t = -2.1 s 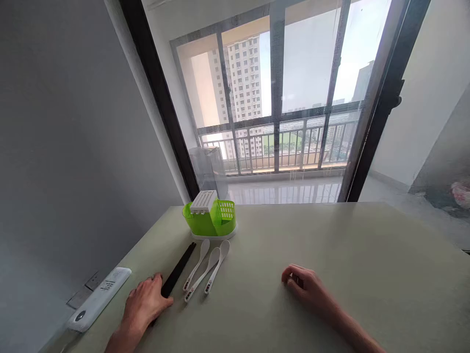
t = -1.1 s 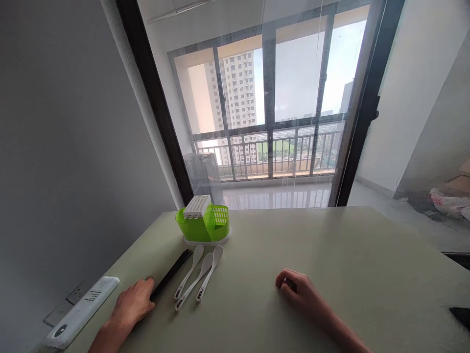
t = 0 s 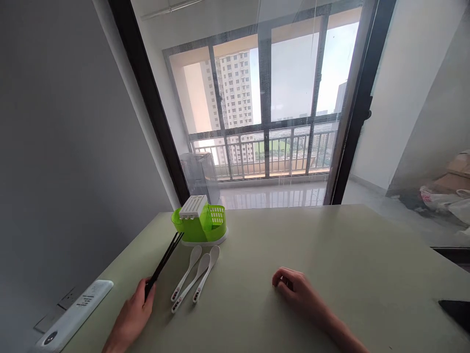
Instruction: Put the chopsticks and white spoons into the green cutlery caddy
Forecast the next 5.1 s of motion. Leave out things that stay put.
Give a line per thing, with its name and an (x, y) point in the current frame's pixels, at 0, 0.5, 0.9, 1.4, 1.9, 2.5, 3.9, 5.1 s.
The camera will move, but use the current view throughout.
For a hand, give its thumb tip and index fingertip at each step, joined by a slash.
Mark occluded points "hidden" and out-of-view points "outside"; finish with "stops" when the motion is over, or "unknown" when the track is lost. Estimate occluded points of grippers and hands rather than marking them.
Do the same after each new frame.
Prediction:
black chopsticks: (161, 266) (232, 283) (254, 298) (257, 302) (256, 309) stops
white spoon: (188, 271) (188, 271) (188, 271) (188, 271) (188, 271) (193, 260) (239, 265) (276, 285)
white spoon: (195, 280) (195, 280) (195, 280) (195, 280) (195, 280) (202, 267) (241, 263) (283, 287)
white spoon: (208, 272) (208, 272) (208, 272) (208, 272) (208, 272) (211, 264) (245, 260) (292, 292)
left hand: (153, 282)/(156, 282) (234, 297)/(232, 296) (252, 317)/(252, 298) (248, 340)/(248, 296) (236, 297)/(229, 275) (207, 276)/(193, 264) (236, 278)/(239, 267) (303, 306)/(294, 286)
right hand: (281, 285)/(275, 289) (282, 286)/(276, 289) (282, 285)/(276, 288) (283, 285)/(277, 288) (285, 281)/(280, 286) (285, 281)/(280, 287) (283, 273)/(276, 274) (295, 263)/(285, 257)

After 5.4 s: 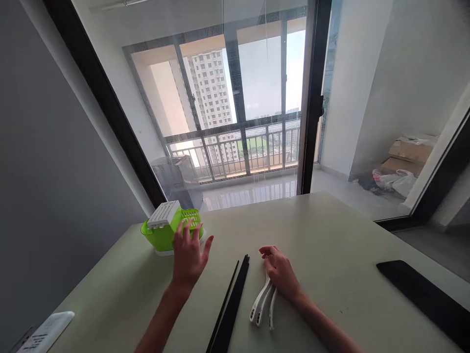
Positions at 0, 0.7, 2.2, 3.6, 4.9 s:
green cutlery caddy: (170, 230) (200, 227) (246, 222) stops
pair of black chopsticks: hidden hidden (234, 292) (221, 246) (231, 187)
left hand: (210, 236)/(203, 225) (207, 221)/(200, 211) (236, 291)/(224, 292) (217, 253)/(221, 253) (228, 272)/(234, 284)
right hand: (266, 257)/(259, 254) (267, 256)/(262, 252) (281, 245)/(274, 235) unknown

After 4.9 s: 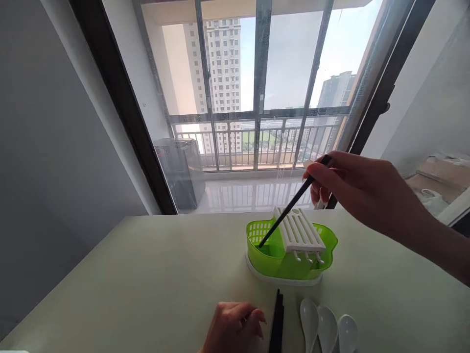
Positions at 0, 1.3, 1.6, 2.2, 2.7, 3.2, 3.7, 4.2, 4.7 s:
pair of black chopsticks: (294, 201) (272, 219) (272, 219) (272, 219) (272, 219) (272, 219) (272, 219) (272, 219) hidden
pair of black chopsticks: hidden (269, 316) (248, 322) (224, 291) (243, 308) (279, 321) (281, 325) (288, 266) (267, 224)
left hand: (254, 310)/(262, 332) (264, 349)/(258, 340) (243, 328)/(248, 316) (230, 287)/(235, 290) (236, 316)/(246, 309) (266, 341)/(266, 348) (272, 338)/(271, 348) (275, 343)/(273, 310) (268, 332)/(269, 314)
right hand: (305, 172)/(310, 189) (299, 289)/(300, 299) (302, 299)/(301, 311) (298, 304)/(293, 316) (301, 351)/outside (264, 318)/(272, 334) (269, 327)/(277, 342) (301, 233)/(300, 260) (263, 200)/(267, 213)

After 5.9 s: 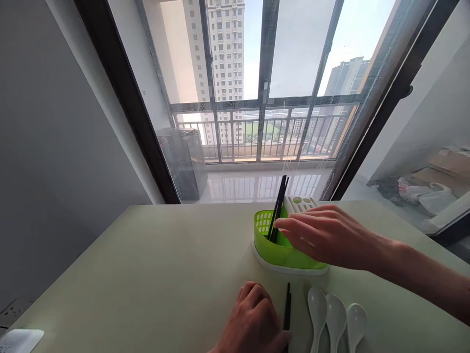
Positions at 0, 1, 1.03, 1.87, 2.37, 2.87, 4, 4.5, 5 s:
black chopsticks: (287, 319) (212, 263) (214, 263) (285, 309) (320, 183) (269, 213) (272, 207) stops
white spoon: (317, 319) (317, 319) (317, 319) (317, 319) (317, 319) (317, 319) (317, 319) (317, 319) (317, 298)
left hand: (287, 339)/(278, 329) (218, 265)/(220, 264) (219, 265)/(221, 263) (287, 334)/(288, 339) (279, 336)/(280, 323) (282, 338)/(278, 333) (272, 328)/(274, 334) (272, 326)/(274, 334) (271, 330)/(274, 334)
right hand: (285, 233)/(280, 232) (296, 285)/(287, 290) (293, 291)/(283, 293) (282, 298)/(284, 318) (345, 145)/(329, 177) (265, 188)/(267, 204) (309, 290)/(314, 290) (348, 311)/(311, 282) (331, 300)/(311, 295)

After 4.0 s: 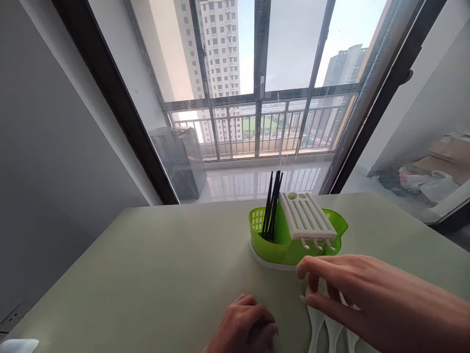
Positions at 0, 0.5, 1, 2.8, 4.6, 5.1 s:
white spoon: (315, 324) (315, 324) (313, 309) hidden (278, 239) (278, 239)
left hand: (270, 328)/(271, 334) (269, 325)/(271, 334) (269, 330)/(272, 334) (268, 326)/(270, 332) (280, 333)/(282, 336) unknown
right hand: (304, 291)/(309, 290) (346, 308)/(308, 280) (328, 298)/(309, 292) unknown

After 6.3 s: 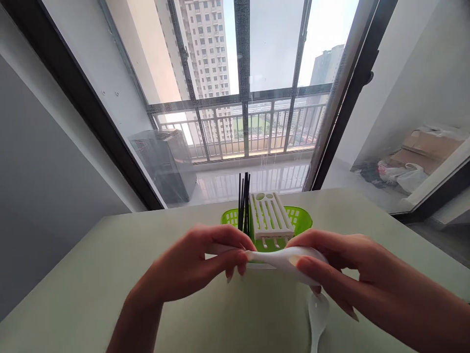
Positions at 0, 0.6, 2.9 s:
left hand: (253, 256)/(254, 258) (255, 242)/(267, 235) unknown
right hand: (291, 262)/(292, 276) (272, 297)/(262, 263) (286, 253)/(280, 222)

